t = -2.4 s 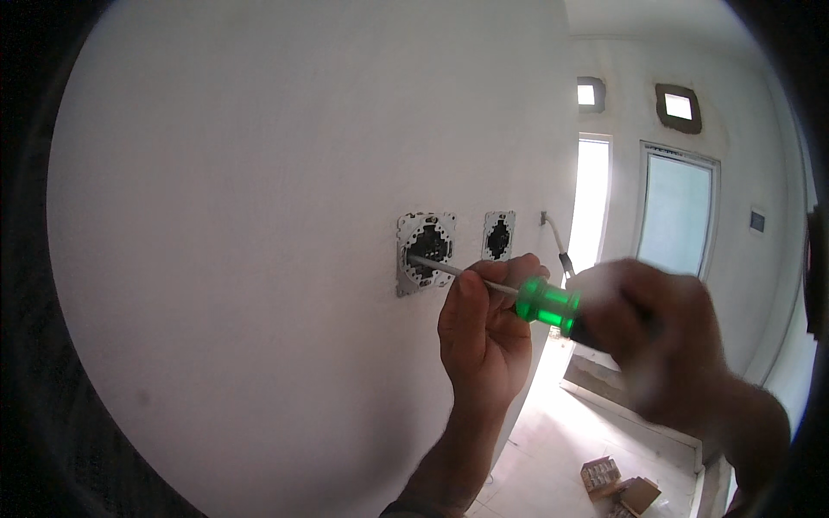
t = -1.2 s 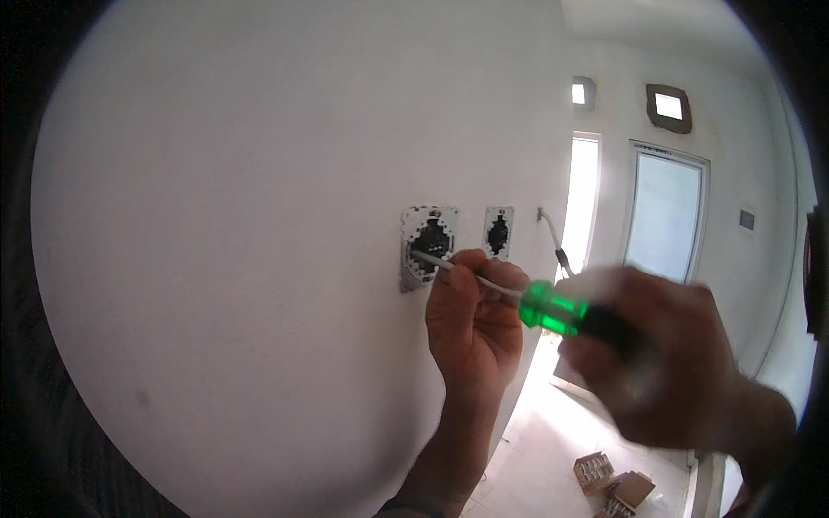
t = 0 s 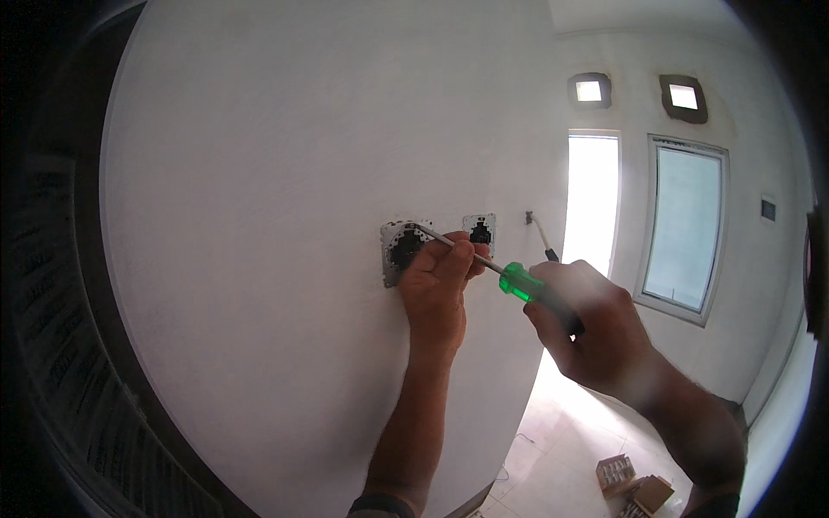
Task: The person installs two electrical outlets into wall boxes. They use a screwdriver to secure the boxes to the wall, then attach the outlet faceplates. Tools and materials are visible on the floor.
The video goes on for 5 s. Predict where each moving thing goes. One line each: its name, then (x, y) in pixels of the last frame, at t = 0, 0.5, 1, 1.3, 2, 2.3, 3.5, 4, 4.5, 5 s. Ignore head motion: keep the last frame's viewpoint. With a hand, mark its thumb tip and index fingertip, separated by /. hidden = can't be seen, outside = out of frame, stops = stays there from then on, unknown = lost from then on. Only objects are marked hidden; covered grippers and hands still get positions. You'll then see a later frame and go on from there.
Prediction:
large screwdriver with green and black handle: (513, 278) (513, 281) (511, 280) (511, 262) (516, 257) (517, 249) (589, 445) outside outside outside
left hand: (458, 246)/(461, 243) (458, 249)/(460, 239) (457, 251)/(459, 237) (450, 246)/(455, 232) (439, 243)/(456, 221) (439, 244)/(452, 219) (485, 462)/(488, 459) outside outside outside
right hand: (532, 320)/(538, 278) (535, 326)/(536, 285) (531, 326)/(532, 284) (544, 297)/(532, 270) (551, 298)/(526, 277) (533, 279)/(533, 239) (596, 457)/(596, 442) outside outside outside

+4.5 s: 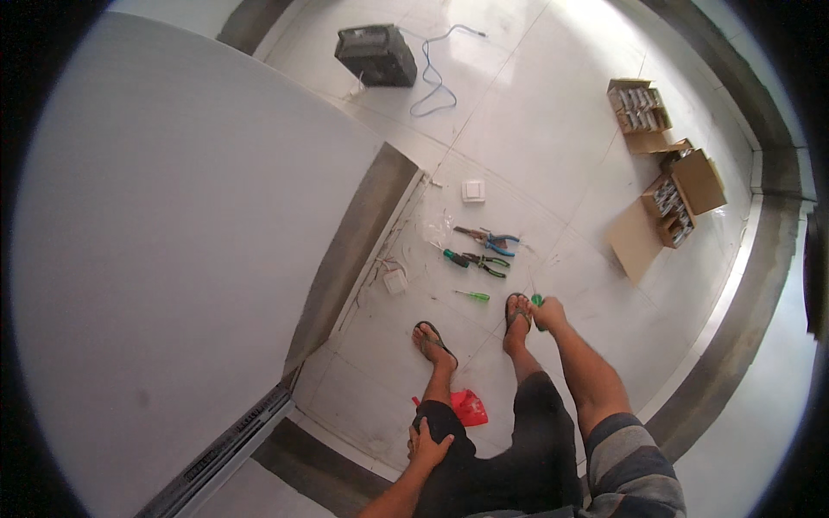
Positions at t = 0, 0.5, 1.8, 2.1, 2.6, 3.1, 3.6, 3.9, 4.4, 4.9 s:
large screwdriver with green and black handle: (538, 299) (521, 250) (558, 263) (558, 263) (558, 263) hidden hidden hidden hidden hidden
white double-rocker switch faceplate: (395, 281) (395, 281) (399, 281) (401, 288) (412, 400) (169, 440) hidden hidden hidden hidden
white single-rocker switch faceplate: (473, 190) (473, 190) (482, 200) (485, 262) (474, 417) (424, 454) hidden hidden hidden hidden
left hand: (450, 436)/(423, 417) (432, 436)/(411, 419) (406, 284)/(386, 284) (407, 287)/(395, 292) (419, 395)/(407, 393) (176, 443)/(175, 412) unknown
right hand: (528, 306)/(542, 308) (514, 258)/(525, 258) (481, 213)/(496, 186) (487, 280)/(495, 249) (466, 413)/(466, 399) (393, 392)/(400, 386) unknown

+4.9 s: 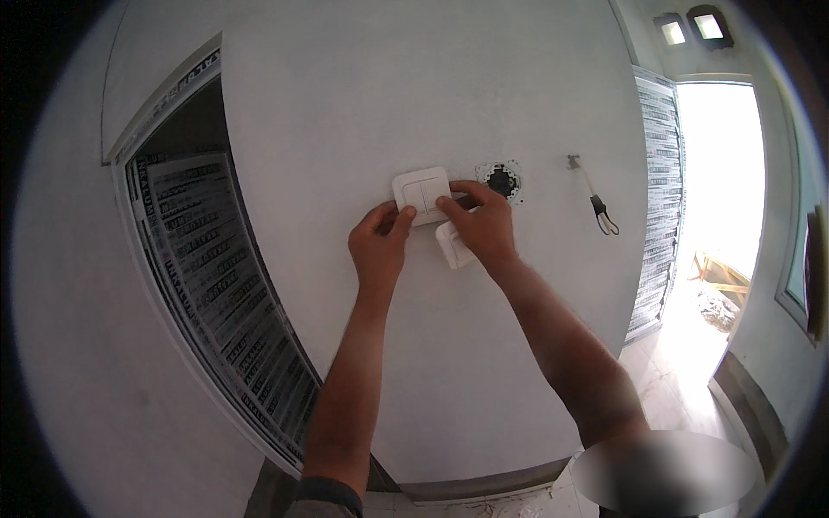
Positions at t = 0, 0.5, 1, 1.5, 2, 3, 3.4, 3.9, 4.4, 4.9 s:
white double-rocker switch faceplate: (422, 196) (426, 195) (419, 252) (423, 197) stops
white single-rocker switch faceplate: (455, 245) (458, 243) (445, 296) (449, 244) (450, 244) (459, 239) (526, 409) (544, 471) (556, 514) (574, 375)
left hand: (411, 207)/(400, 204) (415, 209)/(401, 204) (407, 267)/(394, 261) (411, 212)/(397, 206) (410, 209)/(396, 205) (409, 199)/(396, 201) (432, 231)/(421, 195) (447, 256)/(422, 212) (449, 231)/(416, 191) (563, 364)/(550, 341)
right hand: (442, 201)/(448, 190) (446, 202)/(454, 190) (438, 259)/(447, 244) (444, 203)/(451, 195) (441, 201)/(449, 196) (445, 200)/(462, 200) (517, 385)/(526, 389) (552, 506)/(554, 511) (560, 503)/(561, 501) (593, 382)/(586, 373)

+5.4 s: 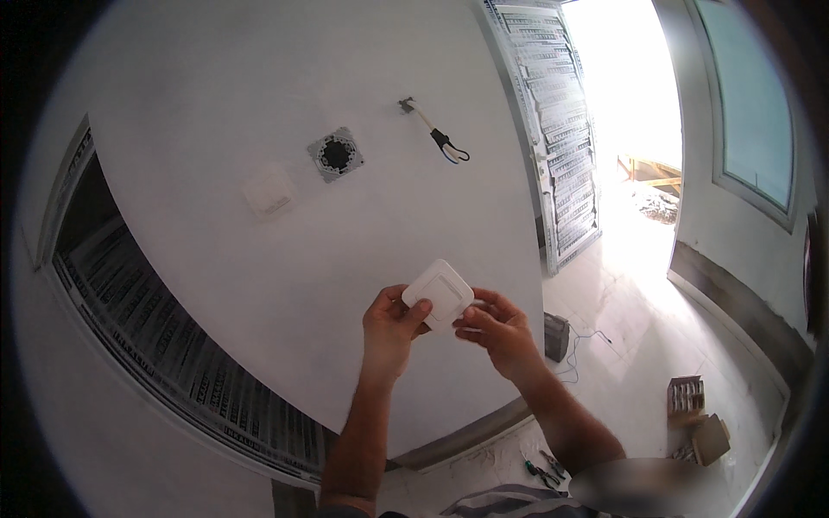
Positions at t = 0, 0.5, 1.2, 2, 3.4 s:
white single-rocker switch faceplate: (438, 294) (418, 317) (337, 160) (340, 155) hidden
left hand: (428, 301)/(419, 290) (413, 303)/(409, 289) (327, 170)/(315, 168) (330, 167)/(319, 168) (456, 294)/(458, 280)
right hand: (470, 308)/(468, 292) (428, 317)/(430, 294) (355, 154)/(362, 145) (358, 149)/(366, 144) outside

